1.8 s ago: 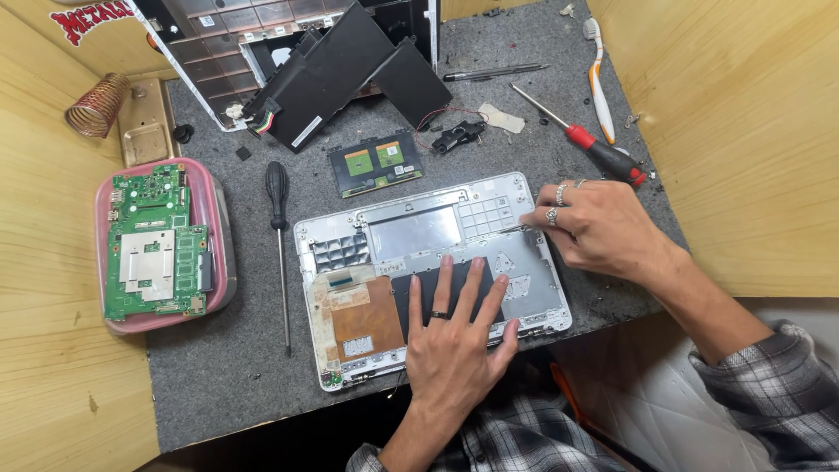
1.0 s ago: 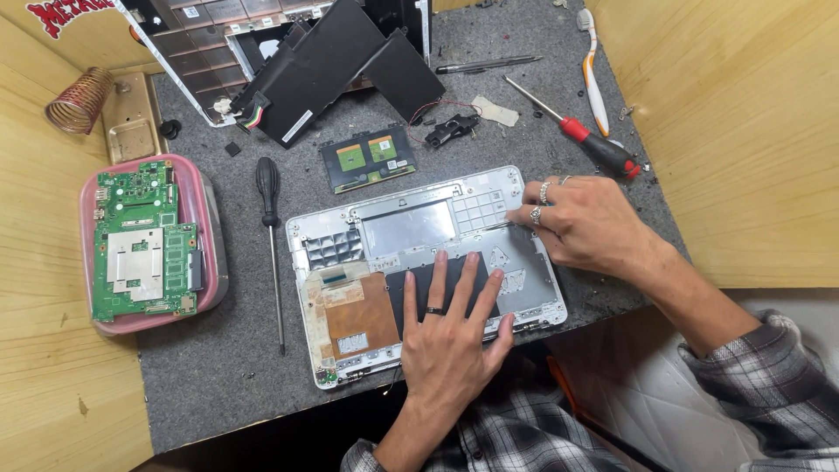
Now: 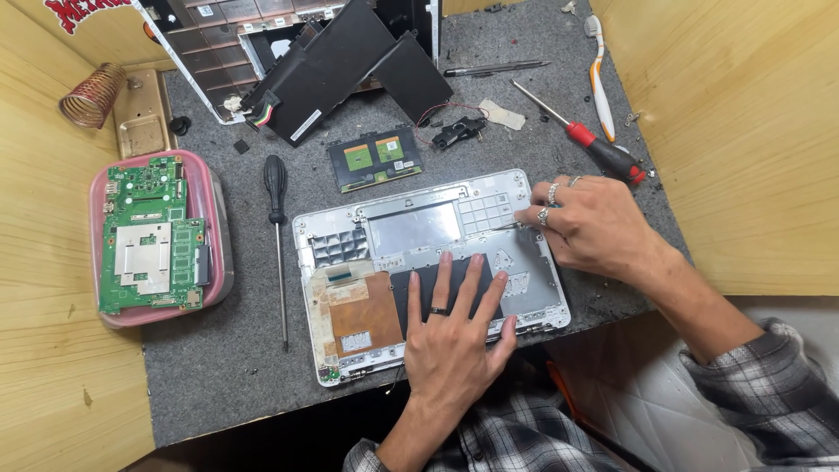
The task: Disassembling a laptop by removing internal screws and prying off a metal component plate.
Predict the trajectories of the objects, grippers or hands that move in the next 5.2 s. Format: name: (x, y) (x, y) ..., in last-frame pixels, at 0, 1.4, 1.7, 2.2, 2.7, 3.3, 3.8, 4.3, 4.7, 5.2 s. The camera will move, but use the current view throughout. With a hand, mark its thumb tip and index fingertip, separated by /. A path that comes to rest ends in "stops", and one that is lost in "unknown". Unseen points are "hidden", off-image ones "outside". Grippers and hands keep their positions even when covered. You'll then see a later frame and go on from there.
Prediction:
thin metal pry blade with teal handle: (515, 224) (518, 218) (517, 220) (510, 224) (509, 224) (503, 226) (509, 224) (497, 242) (520, 228) (506, 229)
right hand: (539, 219)/(521, 218) (532, 228)/(507, 221) (521, 228)/(504, 222) (523, 227)/(500, 224) (518, 225)/(497, 224) (515, 228)/(497, 223) (516, 227)/(496, 223) (532, 259)/(506, 238) (557, 227)/(529, 221) (543, 222)/(515, 223)

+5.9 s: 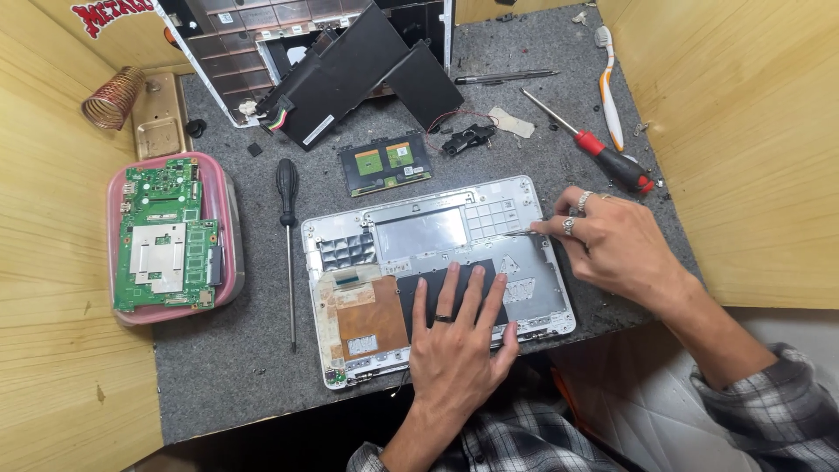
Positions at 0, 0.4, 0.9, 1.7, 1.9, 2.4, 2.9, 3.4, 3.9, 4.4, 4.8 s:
thin metal pry blade with teal handle: (524, 233) (517, 234) (513, 232) (499, 233) (494, 237) (502, 234) (507, 235) (495, 254) (484, 265) stops
right hand: (560, 231)/(530, 229) (550, 234)/(519, 230) (547, 228)/(521, 228) (538, 224)/(507, 225) (531, 230)/(501, 229) (538, 231)/(509, 230) (526, 242)/(496, 233) (535, 259)/(504, 248) (519, 304)/(496, 266) (510, 307)/(491, 271) (509, 304)/(489, 271)

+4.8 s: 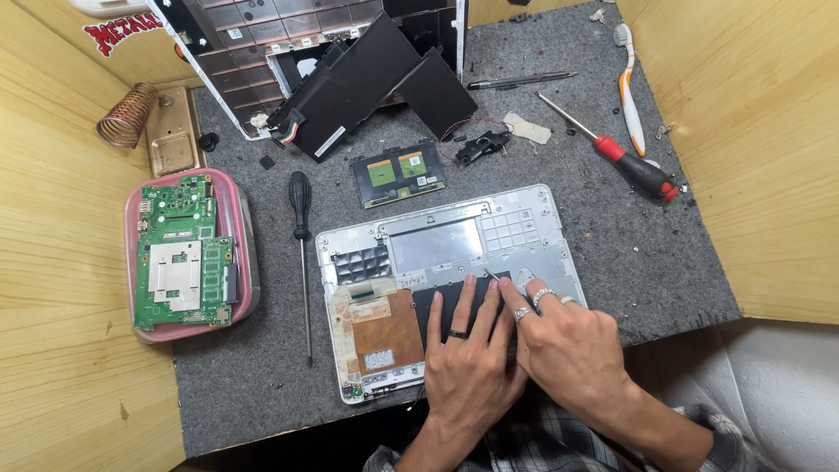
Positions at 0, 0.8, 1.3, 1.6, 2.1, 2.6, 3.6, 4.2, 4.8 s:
thin metal pry blade with teal handle: (494, 277) (495, 276) (492, 275) (489, 273) (507, 265) (497, 266) (514, 255) stops
right hand: (525, 316)/(504, 282) (532, 307)/(505, 277) (522, 315)/(503, 277) (521, 317)/(501, 277) (542, 286)/(518, 265) (520, 308)/(506, 269) (566, 262)/(521, 250) (549, 254)/(516, 249) (556, 246)/(521, 248)

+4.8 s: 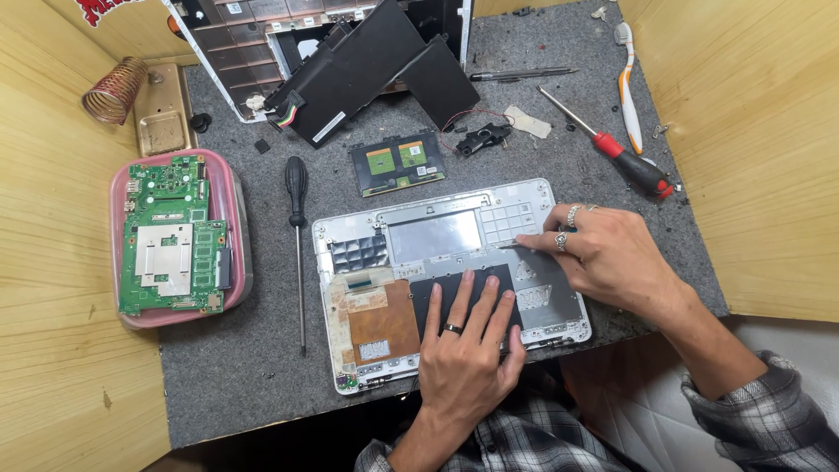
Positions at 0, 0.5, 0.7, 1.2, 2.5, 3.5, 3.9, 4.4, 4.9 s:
thin metal pry blade with teal handle: (511, 246) (510, 245) (508, 245) (501, 248) (506, 245) (507, 247) (501, 251) stops
right hand: (554, 240)/(519, 241) (552, 242)/(517, 240) (550, 240)/(516, 239) (536, 253)/(506, 243) (546, 246)/(513, 243) (546, 246)/(513, 242) (546, 260)/(509, 245) (544, 295)/(515, 260) (521, 294)/(503, 255)

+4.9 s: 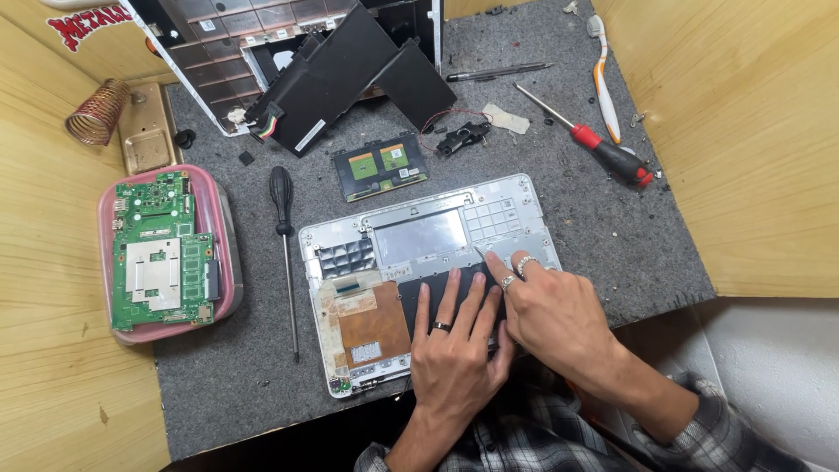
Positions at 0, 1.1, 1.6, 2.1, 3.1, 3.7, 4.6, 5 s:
right hand: (508, 291)/(489, 253) (502, 290)/(489, 250) (505, 290)/(487, 252) (500, 289)/(487, 252) (509, 241)/(536, 256) (494, 250)/(533, 246) (489, 248)/(535, 245) (491, 241)/(533, 242)

